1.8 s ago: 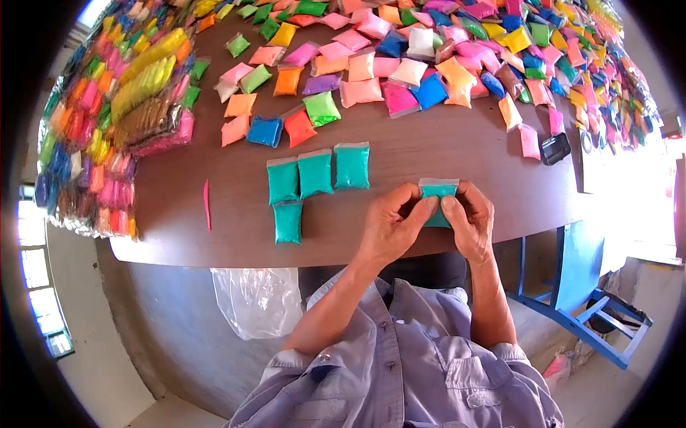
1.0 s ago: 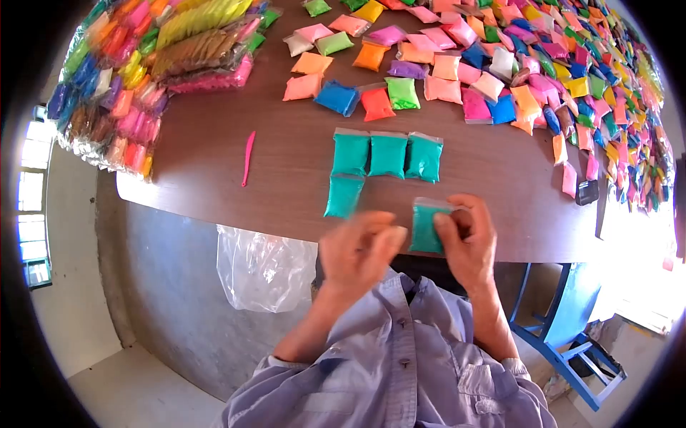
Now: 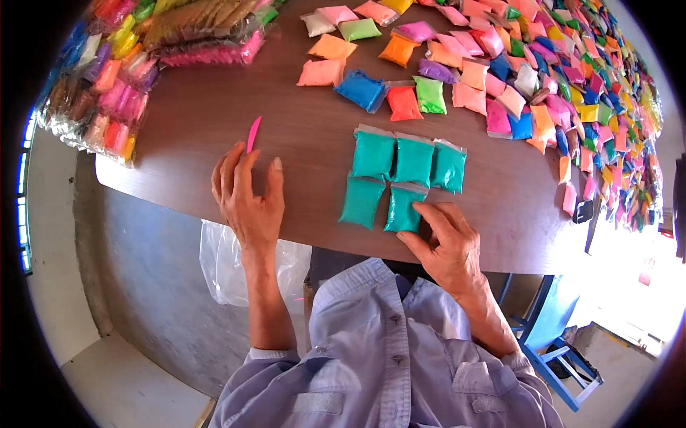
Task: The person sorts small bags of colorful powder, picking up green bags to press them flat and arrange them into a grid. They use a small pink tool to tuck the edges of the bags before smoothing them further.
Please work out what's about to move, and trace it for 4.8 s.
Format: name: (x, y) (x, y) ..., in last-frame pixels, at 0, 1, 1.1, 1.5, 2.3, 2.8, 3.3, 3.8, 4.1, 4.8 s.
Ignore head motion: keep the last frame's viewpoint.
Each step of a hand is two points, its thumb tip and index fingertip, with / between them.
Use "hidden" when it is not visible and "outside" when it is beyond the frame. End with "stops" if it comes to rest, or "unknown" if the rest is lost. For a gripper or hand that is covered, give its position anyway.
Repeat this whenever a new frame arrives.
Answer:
teal powder bag: hidden hidden hidden outside outside outside outside outside outside (537, 34)
left hand: (271, 164)/(255, 153) (273, 165)/(257, 150) (271, 166)/(255, 151) (271, 166)/(257, 150) (266, 165)/(257, 153) (266, 163)/(257, 153) (264, 165)/(256, 153) (258, 170)/(252, 158) (262, 157)/(258, 144) (264, 165)/(255, 153)
right hand: (407, 235)/(420, 206) (504, 157)/(509, 140) (516, 132)/(519, 117) (540, 68)/(541, 65) (534, 71)/(535, 71) (534, 71)/(534, 70) (537, 34)/(538, 36) outside outside (557, 45)/(550, 48)

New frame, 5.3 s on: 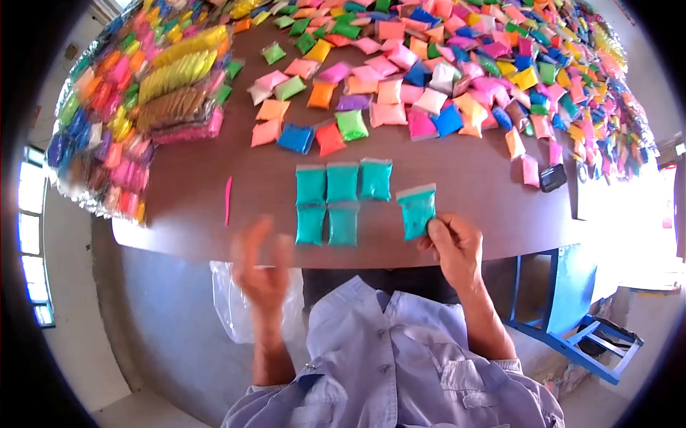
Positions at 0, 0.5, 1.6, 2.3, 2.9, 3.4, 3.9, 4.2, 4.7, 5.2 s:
teal powder bag: (417, 211) (414, 247) (429, 235) (448, 224) (447, 223) (438, 226) (435, 228) (432, 229) (430, 237) (445, 222)
left hand: (280, 238)/(266, 223) (409, 257)/(404, 258) (435, 228)/(425, 234) (452, 228)/(439, 232) (452, 232)/(441, 237) (441, 223)/(433, 235) (443, 215)/(437, 227) (437, 222)/(432, 223) (433, 220)/(427, 222) (444, 224)/(433, 224)
right hand: (434, 220)/(425, 224) (426, 249)/(422, 245) (453, 223)/(451, 232) (463, 213)/(455, 220) (461, 214)/(458, 225) (456, 218)/(453, 226) (455, 219)/(453, 223) (456, 218)/(452, 218) (452, 220)/(448, 220) (458, 212)/(450, 219)

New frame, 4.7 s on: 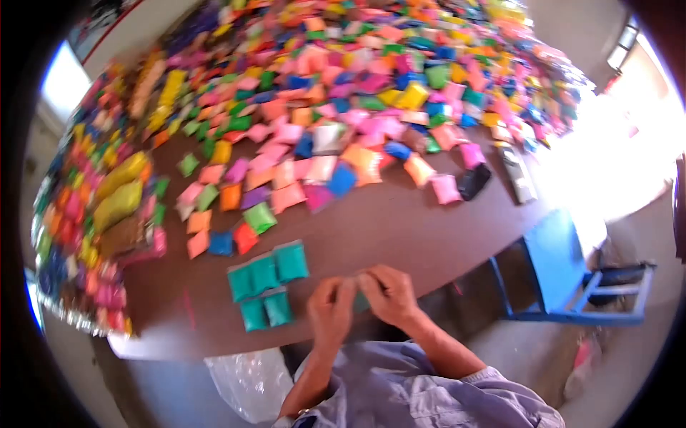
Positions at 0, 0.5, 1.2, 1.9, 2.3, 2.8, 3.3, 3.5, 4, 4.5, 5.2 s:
teal powder bag: (358, 294) (360, 280) (367, 270) (361, 279) (361, 285) (362, 280) (357, 295) (361, 281) (362, 275) (351, 273) (352, 280)
left hand: (348, 282)/(347, 284) (358, 283)/(352, 284) (364, 285)/(357, 282) (354, 283)/(352, 283) (352, 282)/(353, 279) (354, 281)/(351, 274) (345, 285)/(348, 282) (353, 284)/(353, 281) (359, 283)/(358, 281) (349, 275)/(350, 277) (348, 278)/(349, 274)
right hand: (363, 277)/(362, 277) (364, 269)/(364, 275) (375, 262)/(377, 272) (371, 270)/(372, 276) (366, 274)/(368, 279) (371, 268)/(373, 274) (365, 276)/(368, 279) (371, 269)/(371, 273) (368, 269)/(369, 264) (363, 279)/(363, 272) (361, 279)/(364, 273)

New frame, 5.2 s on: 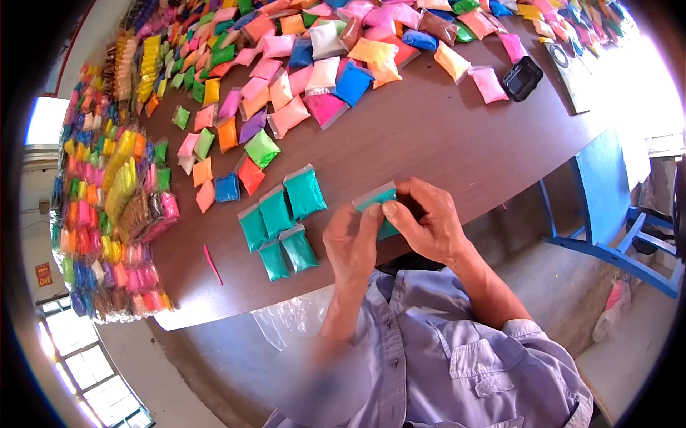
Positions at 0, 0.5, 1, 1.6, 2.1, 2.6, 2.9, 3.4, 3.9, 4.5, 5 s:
teal powder bag: (379, 210) (386, 215) (392, 209) (383, 204) (384, 197) (381, 199) (381, 203) (381, 208) (384, 213) (390, 219) (431, 182)
left hand: (373, 208)/(375, 201) (374, 209)/(378, 205) (387, 212)/(390, 207) (387, 214)/(387, 206) (391, 216)/(386, 208) (382, 212)/(382, 207) (380, 207)/(382, 204) (375, 207)/(379, 213) (379, 210)/(378, 207) (375, 208)/(381, 203) (365, 242)/(359, 223)
right hand: (390, 208)/(394, 199) (393, 203)/(395, 197) (401, 194)/(401, 191) (393, 198)/(395, 197) (398, 193)/(399, 193) (393, 201)/(395, 192) (396, 204)/(396, 195) (394, 206)/(394, 198) (391, 204)/(393, 199) (395, 203)/(399, 199) (436, 174)/(438, 167)

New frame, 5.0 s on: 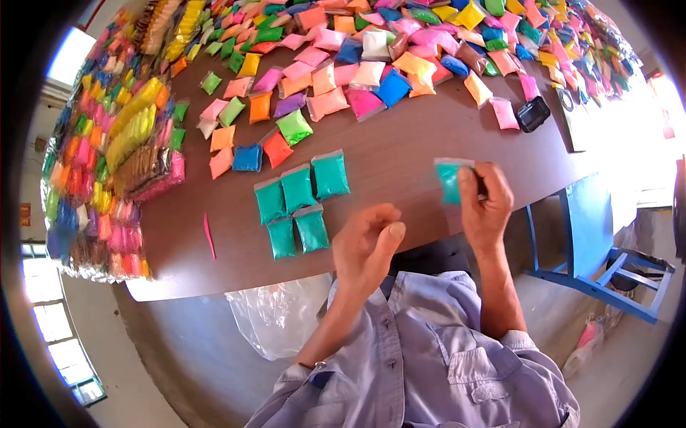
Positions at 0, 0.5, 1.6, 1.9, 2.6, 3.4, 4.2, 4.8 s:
teal powder bag: (453, 181) (437, 187) (444, 193) (445, 195) (449, 194) (452, 196) stops
small pink plastic tool: (209, 235) (209, 235) (200, 232) (197, 234) (201, 235) (446, 194) (455, 171) (435, 172)
left hand: (392, 222)/(386, 207) (245, 251)/(254, 246) (201, 236)/(200, 232) (197, 237)/(195, 232) (201, 239)/(203, 245) (440, 197)/(439, 193) (448, 171)/(447, 168) (430, 171)/(426, 170)
right hand: (459, 174)/(461, 170) (429, 198)/(436, 186) (454, 223)/(454, 200) (462, 219)/(459, 202) (464, 217)/(463, 203) (460, 220)/(459, 209) stops

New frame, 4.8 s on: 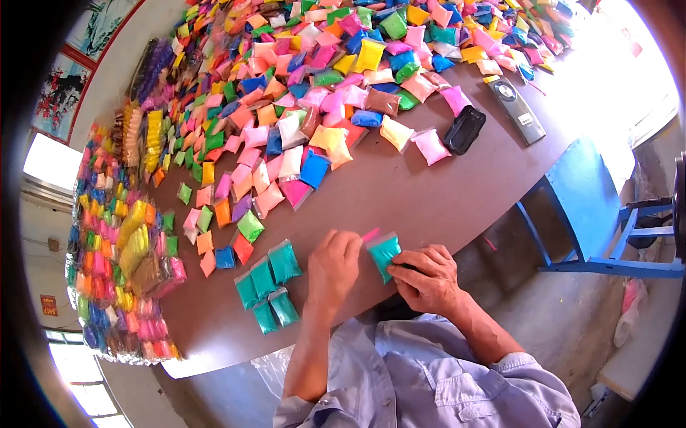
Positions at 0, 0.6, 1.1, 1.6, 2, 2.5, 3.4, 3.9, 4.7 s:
teal powder bag: (386, 257) (386, 256) (385, 256) (385, 256) (385, 255) (389, 257) (356, 276) (297, 297) (293, 300)
small pink plastic tool: (362, 240) (362, 243) (373, 231) (361, 244) (370, 254) (387, 238) (275, 283) (219, 312) (220, 311)
left hand: (358, 240)/(355, 239) (357, 247)/(354, 246) (368, 231)/(367, 231) (359, 247)/(357, 247) (366, 258)/(363, 258) (383, 240)/(380, 237) (271, 291)/(268, 288) (216, 314)/(219, 315) (219, 314)/(219, 315)
right hand: (402, 274)/(393, 270) (401, 272)/(393, 269) (400, 272)/(392, 267) (400, 271)/(391, 267) (399, 271)/(395, 269) (399, 271)/(397, 269) (370, 290)/(366, 289) (316, 310)/(305, 309) (313, 308)/(306, 302)

